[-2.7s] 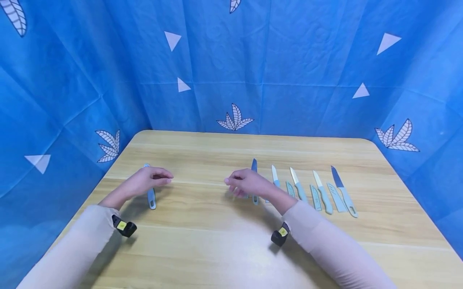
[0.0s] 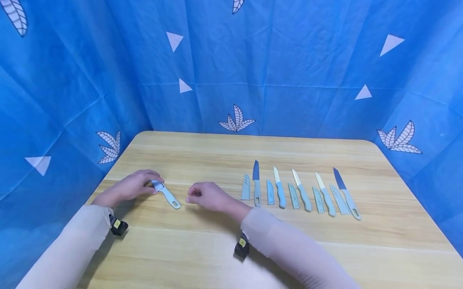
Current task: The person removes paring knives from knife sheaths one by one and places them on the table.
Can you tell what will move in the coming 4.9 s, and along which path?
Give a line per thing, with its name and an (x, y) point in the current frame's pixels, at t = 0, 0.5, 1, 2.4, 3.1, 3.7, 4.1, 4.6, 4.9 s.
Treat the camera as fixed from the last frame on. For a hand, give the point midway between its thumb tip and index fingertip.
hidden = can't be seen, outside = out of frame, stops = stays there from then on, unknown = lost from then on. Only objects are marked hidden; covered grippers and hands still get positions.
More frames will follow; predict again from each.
paring knife with light blue handle: (164, 190) (166, 192) (171, 194) (179, 193) (185, 189) (193, 192) (195, 192) (198, 193) (200, 192)
light blue knife sheath: (156, 184) (157, 186) (161, 190) (169, 194) (174, 191) (181, 192) (184, 192) (186, 190) (188, 190)
left hand: (156, 187) (159, 190) (161, 192) (168, 195) (173, 192) (179, 193) (181, 191) (181, 185) (182, 184)
right hand: (183, 199) (176, 201) (177, 204) (191, 193) (191, 190) (193, 197) (196, 198) (198, 198) (200, 197)

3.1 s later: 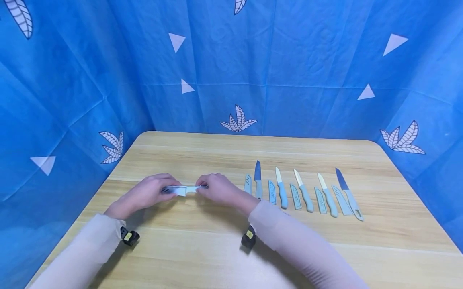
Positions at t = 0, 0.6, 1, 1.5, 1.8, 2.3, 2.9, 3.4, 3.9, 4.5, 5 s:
paring knife with light blue handle: (187, 189) (194, 192) (197, 192) (199, 192) (201, 192) (205, 193) (210, 193) (219, 195) (230, 198) (241, 199) (248, 201)
light blue knife sheath: (176, 191) (183, 192) (185, 192) (187, 190) (188, 189) (191, 190) (195, 189) (203, 190) (213, 192) (225, 194) (231, 195)
left hand: (175, 192) (181, 193) (183, 191) (183, 185) (184, 184) (185, 186) (188, 187) (195, 188) (209, 189) (222, 191) (227, 188)
right hand: (193, 190) (195, 197) (198, 198) (200, 198) (202, 197) (204, 198) (210, 198) (219, 200) (230, 202) (240, 204) (247, 205)

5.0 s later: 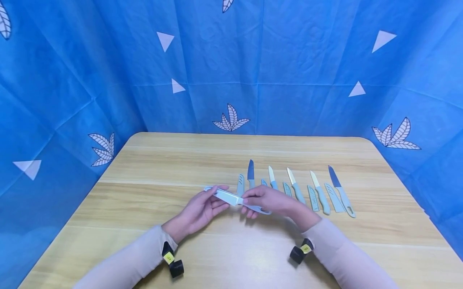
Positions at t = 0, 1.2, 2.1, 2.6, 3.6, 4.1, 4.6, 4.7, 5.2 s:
paring knife with light blue handle: (239, 201) (243, 206) (245, 207) (247, 207) (251, 206) (254, 205) (257, 205) (257, 204) (261, 203)
right hand: (239, 205) (243, 211) (245, 212) (246, 213) (250, 211) (254, 210) (257, 209) (258, 210) (261, 208)

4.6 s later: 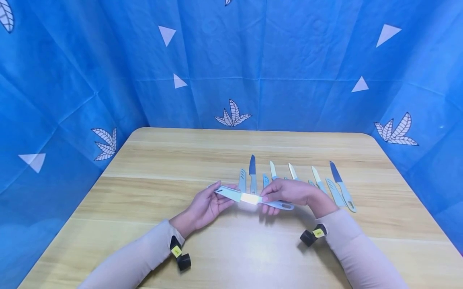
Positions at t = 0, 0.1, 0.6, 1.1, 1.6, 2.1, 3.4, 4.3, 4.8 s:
paring knife with light blue handle: (259, 200) (260, 199) (263, 198) (267, 197) (271, 196) (272, 192) (263, 176) (249, 170) (243, 168)
light blue knife sheath: (227, 193) (227, 193) (225, 190) (223, 188) (222, 186) (217, 181) (217, 180) (217, 173) (216, 169)
left hand: (223, 184) (223, 184) (220, 182) (219, 180) (217, 178) (213, 173) (210, 172) (212, 165) (213, 163)
right hand: (259, 204) (260, 204) (263, 202) (267, 202) (270, 201) (274, 196) (263, 181) (247, 174) (240, 171)

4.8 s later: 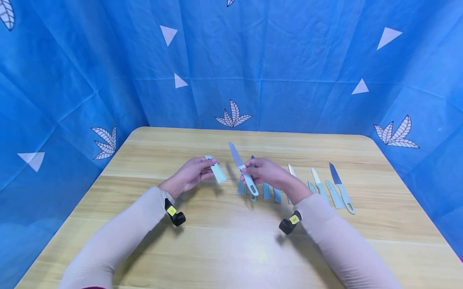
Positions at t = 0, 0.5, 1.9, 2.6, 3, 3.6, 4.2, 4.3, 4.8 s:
paring knife with light blue handle: (243, 169) (238, 166) (232, 172) (231, 175) stops
light blue knife sheath: (216, 169) (216, 167) (220, 176) stops
left hand: (213, 163) (213, 160) (220, 169) (221, 172) (218, 174) (215, 175) (215, 174) (215, 174) (216, 170)
right hand: (240, 171) (235, 169) (227, 173) (226, 176) (226, 178) (228, 180) (230, 177) (231, 177) (239, 177)

